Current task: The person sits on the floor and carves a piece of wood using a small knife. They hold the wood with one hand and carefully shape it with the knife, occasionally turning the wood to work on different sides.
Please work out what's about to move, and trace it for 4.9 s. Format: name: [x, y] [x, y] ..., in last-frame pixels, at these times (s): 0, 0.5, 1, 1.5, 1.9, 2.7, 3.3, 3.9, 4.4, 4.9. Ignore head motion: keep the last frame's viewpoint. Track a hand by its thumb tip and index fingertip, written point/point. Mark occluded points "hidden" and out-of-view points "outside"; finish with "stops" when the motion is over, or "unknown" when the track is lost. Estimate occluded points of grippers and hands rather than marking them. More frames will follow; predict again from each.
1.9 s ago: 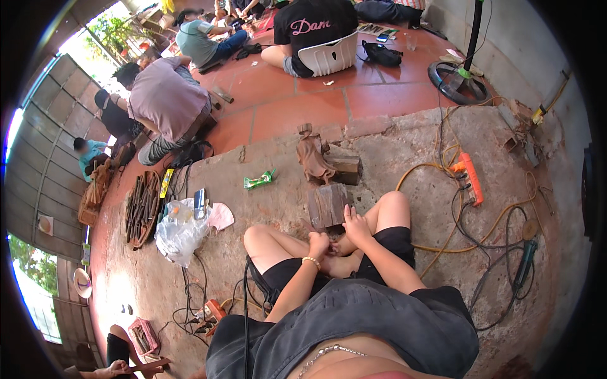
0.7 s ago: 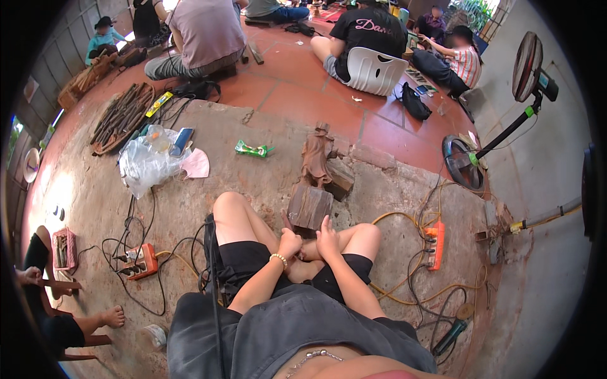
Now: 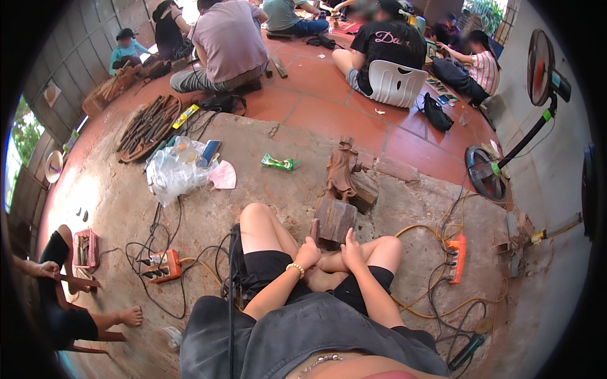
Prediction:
small reddish-brown wooden stick: [314, 231] [311, 230] [315, 233] [315, 233] [326, 228] [316, 226] [316, 216] [319, 211] [311, 222] [315, 229]
left hand: [316, 245]/[310, 243] [318, 245]/[310, 242] [324, 248]/[319, 247] [317, 245]/[305, 220] [327, 243]/[320, 242] [317, 243]/[311, 241] [314, 232]/[309, 231] [314, 225]/[310, 223] [312, 233]/[306, 237] [314, 232]/[318, 244]
right hand: [342, 245]/[352, 227] [338, 247]/[351, 227] [338, 245]/[354, 227] [337, 240]/[350, 224] [339, 240]/[351, 225] [338, 241]/[352, 226] [338, 241]/[352, 226] [339, 242]/[352, 227] [338, 219]/[359, 219] [335, 218]/[358, 221]

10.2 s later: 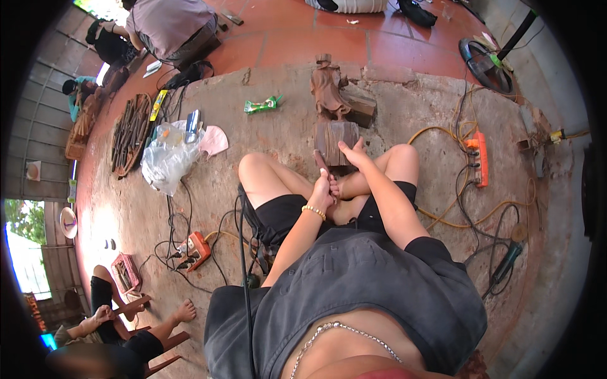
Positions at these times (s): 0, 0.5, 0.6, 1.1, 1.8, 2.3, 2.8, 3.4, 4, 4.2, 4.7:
small reddish-brown wooden stick: [322, 164] [321, 161] [325, 164] [323, 165] [321, 155] [330, 164] [333, 146] [335, 150] [335, 153] [334, 152] [331, 146]
left hand: [322, 167]/[330, 178] [321, 164]/[330, 175] [325, 168]/[334, 179] [324, 169]/[332, 181] [322, 161]/[329, 172] [329, 165]/[350, 171] [334, 163]/[342, 167] [342, 161]/[348, 166] [349, 166]/[349, 166] [350, 165]/[349, 166] [339, 159]/[348, 167]
right hand: [338, 141]/[363, 137] [338, 142]/[364, 137] [339, 141]/[365, 137] [339, 141]/[365, 137] [339, 145]/[365, 139] [343, 176]/[340, 164] [350, 150]/[339, 144] [347, 151]/[357, 149] [333, 151]/[346, 151] [333, 149]/[348, 148] [330, 145]/[346, 140]

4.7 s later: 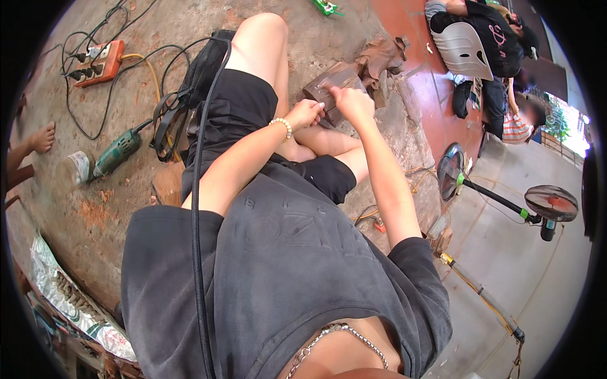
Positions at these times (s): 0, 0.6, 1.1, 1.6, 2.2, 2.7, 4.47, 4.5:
small reddish-brown wooden stick: [332, 88] [336, 82] [332, 83] [333, 77] [348, 102] [345, 115] [355, 124] [359, 120]
left hand: [324, 104]/[322, 116] [323, 102]/[318, 115] [322, 103]/[317, 116] [318, 102]/[311, 115] [318, 99]/[310, 111] [316, 97]/[306, 110] [308, 94]/[307, 106] [308, 94]/[307, 106]
right hand: [335, 89]/[345, 99] [332, 89]/[344, 98] [324, 87]/[337, 95] [331, 76]/[341, 84] [349, 103]/[355, 109] [343, 118]/[343, 124] [350, 134]/[352, 131] [351, 130]/[352, 129]

